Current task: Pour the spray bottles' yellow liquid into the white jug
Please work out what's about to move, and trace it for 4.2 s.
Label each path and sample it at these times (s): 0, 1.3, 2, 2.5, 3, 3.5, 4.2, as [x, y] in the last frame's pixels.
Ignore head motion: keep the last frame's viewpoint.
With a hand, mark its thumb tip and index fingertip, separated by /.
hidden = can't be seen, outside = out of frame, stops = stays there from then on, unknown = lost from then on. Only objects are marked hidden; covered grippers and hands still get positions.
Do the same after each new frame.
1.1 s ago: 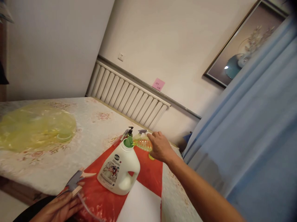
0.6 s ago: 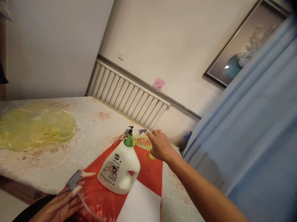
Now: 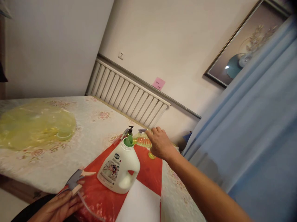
ribbed clear yellow spray bottle: [144, 142] [142, 140] [147, 176] [141, 210] [136, 218] [134, 221] [133, 221]
gray spray head with pink trigger: [75, 180] hidden [68, 183] [98, 166] [119, 180] [125, 191] [125, 190]
right hand: [154, 145]/[147, 134] [149, 143]/[143, 133] [145, 187]/[148, 167] outside/[146, 195] outside/[140, 203] outside/[136, 205] outside/[137, 204]

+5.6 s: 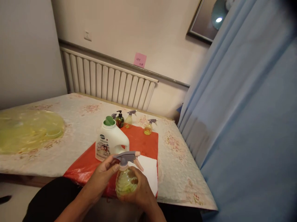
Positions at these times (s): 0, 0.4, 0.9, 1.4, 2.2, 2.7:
ribbed clear yellow spray bottle: [126, 183] [127, 185] [126, 191] [125, 191] [127, 188] [128, 188]
gray spray head with pink trigger: [126, 158] [126, 160] [125, 161] [124, 158] [129, 154] [131, 154]
left hand: [122, 163]/[126, 154] [127, 165]/[129, 157] [129, 166]/[129, 160] [127, 166]/[129, 157] [131, 163]/[132, 160] [135, 165]/[134, 160]
right hand: [121, 197]/[125, 168] [122, 201]/[126, 170] [119, 208]/[123, 176] [120, 211]/[123, 177] [122, 208]/[125, 175] [122, 208]/[125, 175]

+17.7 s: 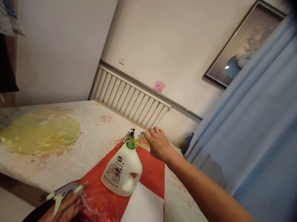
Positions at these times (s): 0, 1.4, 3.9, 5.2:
smooth round clear spray bottle: [144, 141] [145, 148] outside outside
gray spray head with pale green trigger: [65, 191] [60, 195] [138, 201] [153, 193]
left hand: [79, 194]/[79, 189] [80, 199]/[78, 190] [141, 221]/[143, 199] [158, 213]/[154, 206]
right hand: [153, 146]/[145, 135] [151, 154]/[147, 140] outside/[146, 202] outside/[146, 218]

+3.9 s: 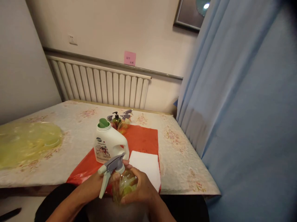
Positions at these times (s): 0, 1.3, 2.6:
gray spray head with pale green trigger: [114, 164] [126, 154] [127, 158]
left hand: [118, 175]/[120, 162] [130, 165]/[130, 163] [130, 167]/[130, 159]
right hand: [118, 208]/[124, 163] [121, 205]/[125, 172] [122, 202]/[129, 173]

